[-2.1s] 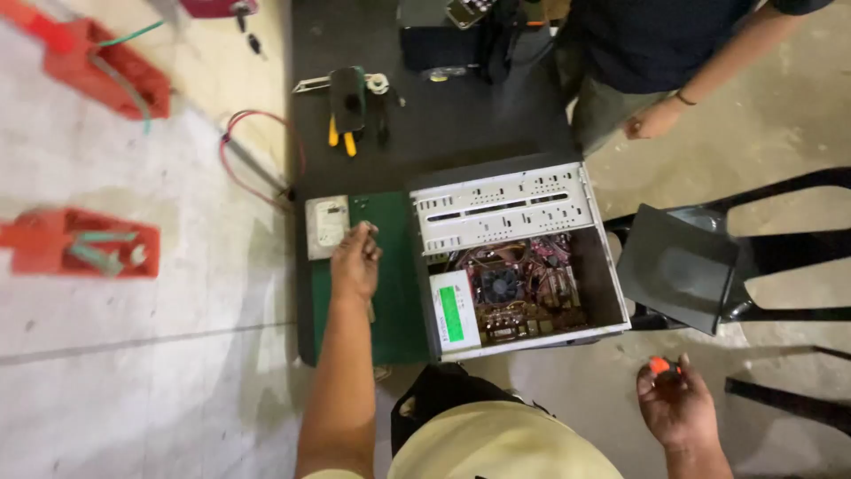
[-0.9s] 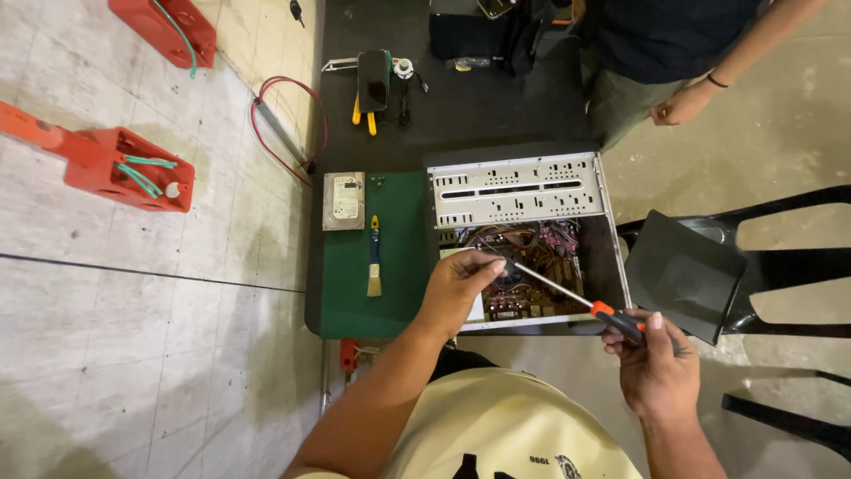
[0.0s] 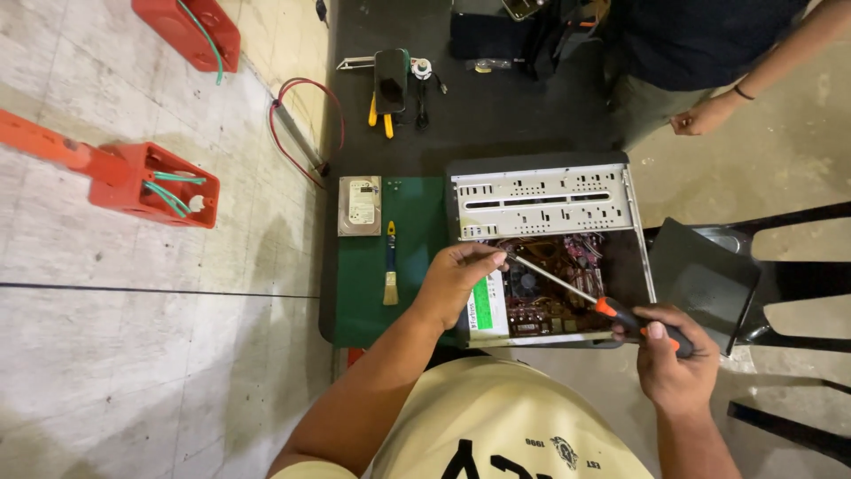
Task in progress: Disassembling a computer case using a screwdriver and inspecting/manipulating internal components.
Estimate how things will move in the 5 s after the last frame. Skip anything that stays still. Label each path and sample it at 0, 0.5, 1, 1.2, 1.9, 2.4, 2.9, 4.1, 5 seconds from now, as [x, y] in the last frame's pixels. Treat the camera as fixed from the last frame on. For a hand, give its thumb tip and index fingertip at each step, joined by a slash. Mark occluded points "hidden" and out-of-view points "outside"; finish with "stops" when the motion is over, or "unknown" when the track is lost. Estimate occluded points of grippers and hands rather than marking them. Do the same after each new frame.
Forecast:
orange and black screwdriver: [602, 306] [586, 294] [586, 293] [571, 277] [569, 294] [615, 369] [579, 433] [541, 409] [503, 359]
small silver screw: [508, 254] [495, 244] [487, 250] [488, 237] [506, 246] [559, 303] [525, 381] [546, 346] [517, 319]
left hand: [502, 257]/[506, 257] [485, 245]/[490, 247] [484, 250]/[485, 254] [483, 240]/[484, 234] [427, 253]/[425, 251] [474, 255]/[470, 248] [495, 368]/[527, 290] [495, 357]/[515, 299] [494, 356]/[516, 297]
right hand: [652, 325]/[636, 317] [631, 313]/[621, 306] [626, 318]/[620, 301] [622, 274]/[595, 285] [610, 295]/[583, 311] [659, 386]/[628, 389] [619, 451]/[592, 440] [523, 428]/[525, 427] [481, 372]/[488, 370]

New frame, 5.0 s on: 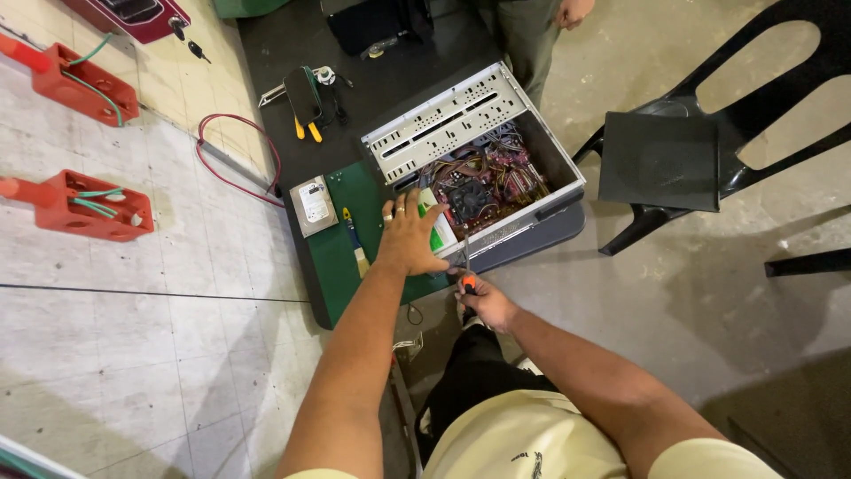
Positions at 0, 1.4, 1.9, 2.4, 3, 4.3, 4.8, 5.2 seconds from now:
orange and black screwdriver: [468, 275] [499, 296] [502, 310] [498, 307] [499, 309] stops
small silver screw: [465, 236] [485, 251] [467, 256] stops
right hand: [454, 295]/[458, 289] [492, 319]/[492, 313] [501, 328]/[505, 323] [497, 326]/[502, 319] [500, 333]/[513, 324] [504, 340]/[495, 350] [516, 330]/[480, 357] [510, 339]/[497, 358]

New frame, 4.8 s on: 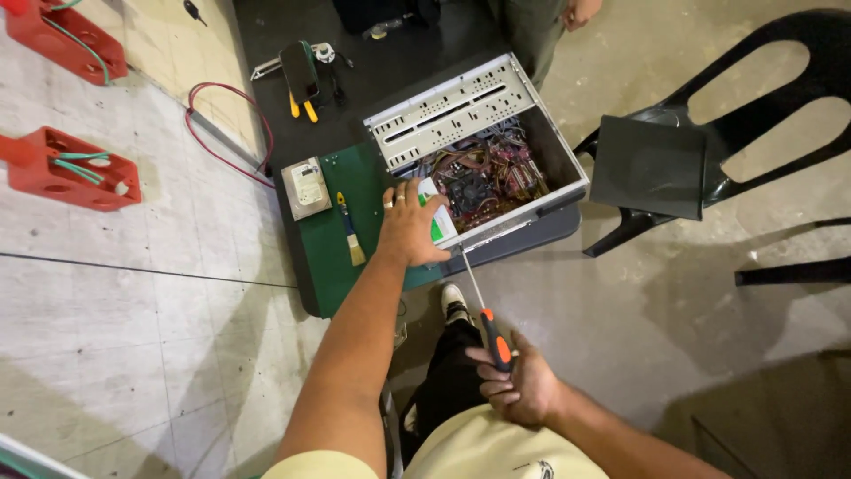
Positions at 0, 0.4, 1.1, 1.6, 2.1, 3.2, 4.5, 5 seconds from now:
orange and black screwdriver: [485, 310] [491, 309] [495, 308] [496, 307] [490, 308] [482, 310] [603, 193] [616, 132]
open computer case: [476, 157] [476, 157] [476, 157] [476, 157] [476, 157] [476, 157] [472, 150] [466, 121]
left hand: [448, 259]/[444, 201] [448, 258]/[446, 201] [449, 261]/[446, 203] [448, 260]/[445, 203] [447, 258]/[444, 200] [446, 257]/[444, 200] [431, 237]/[431, 184] [406, 163]/[412, 121]
right hand: [509, 325]/[473, 351] [503, 334]/[490, 353] [521, 329]/[508, 355] [507, 337]/[509, 350] [499, 342]/[503, 354] [498, 327]/[499, 341] [584, 204]/[583, 207] [582, 153]/[586, 160]

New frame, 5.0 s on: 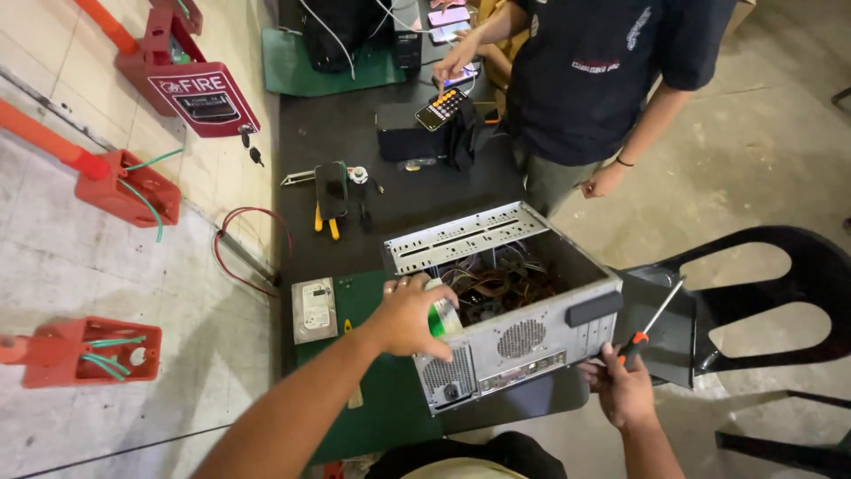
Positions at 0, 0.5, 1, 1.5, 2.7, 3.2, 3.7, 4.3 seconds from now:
orange and black screwdriver: [641, 335] [656, 312] [707, 333] [689, 323] hidden hidden hidden [504, 333]
open computer case: [503, 303] [523, 306] [551, 325] [538, 323] [530, 296] stops
left hand: [448, 361]/[456, 308] [461, 326]/[463, 286] [463, 301]/[478, 284] [456, 287]/[469, 270] [328, 297]/[328, 307] [342, 298]/[340, 296] [341, 288]/[340, 290] [352, 308]/[365, 321]
right hand: [606, 346]/[609, 352] [628, 331]/[624, 331] [674, 358]/[674, 363] [659, 347]/[660, 354] [730, 303]/[721, 304] unknown

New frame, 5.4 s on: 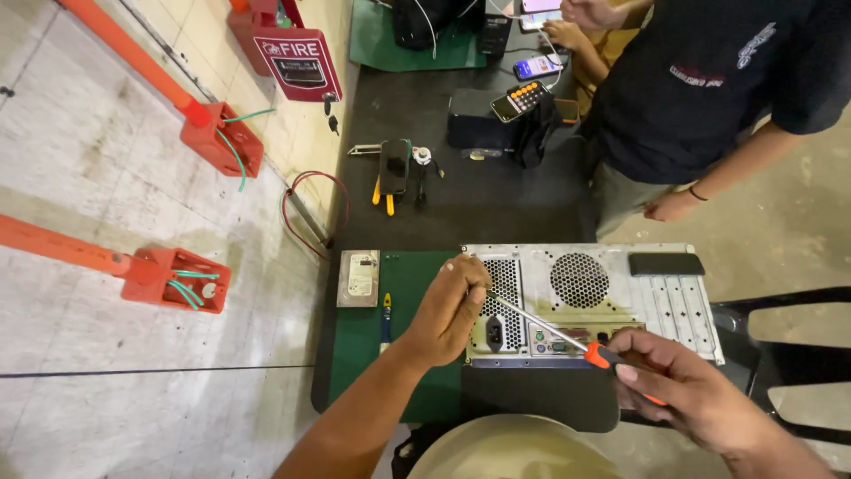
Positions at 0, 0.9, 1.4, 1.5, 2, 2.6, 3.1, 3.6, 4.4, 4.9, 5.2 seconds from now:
orange and black screwdriver: [592, 351] [638, 376] [597, 375] [579, 368] [536, 345] [473, 343] [463, 343] [472, 333] [476, 334] [478, 354] [490, 331]
small silver screw: [488, 293] [552, 299] [514, 351] [508, 351] [487, 353] stops
left hand: [478, 290]/[481, 302] [496, 256]/[497, 272] [495, 257]/[490, 279] stops
right hand: [620, 370]/[607, 371] [678, 412]/[655, 393] [657, 402]/[647, 374] [633, 390]/[625, 368] [577, 349]/[576, 340] [489, 392]/[499, 328] [481, 384]/[492, 340] [466, 354]/[547, 349] [468, 353]/[549, 336] [495, 399]/[505, 338] [483, 336]/[562, 325]

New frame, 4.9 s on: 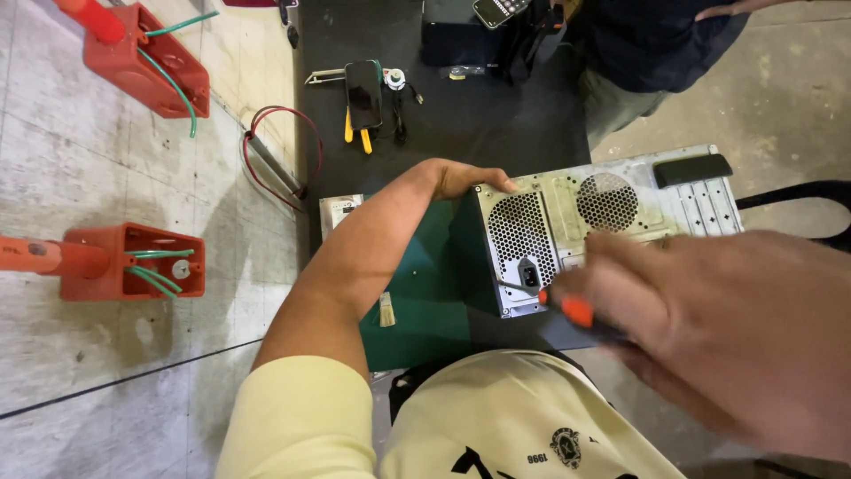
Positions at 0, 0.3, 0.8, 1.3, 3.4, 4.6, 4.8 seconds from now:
orange and black screwdriver: [549, 298] [559, 270] [545, 290] [548, 283] [766, 288] [739, 214] [758, 212]
small silver screw: [499, 281] [499, 282] [498, 283] [498, 284] [501, 300] hidden hidden
small silver screw: hidden hidden hidden hidden [369, 185] [588, 188] [584, 184]
left hand: [513, 185]/[507, 211] [514, 185]/[506, 211] [511, 186]/[505, 211] [513, 186]/[507, 212] [369, 182]/[369, 182] [574, 166]/[581, 186] [588, 167]/[595, 183]
right hand: [581, 346]/[579, 276] [554, 276]/[646, 252] [585, 328]/[581, 290] [556, 314]/[665, 293] [850, 287]/outside outside/[843, 218] outside

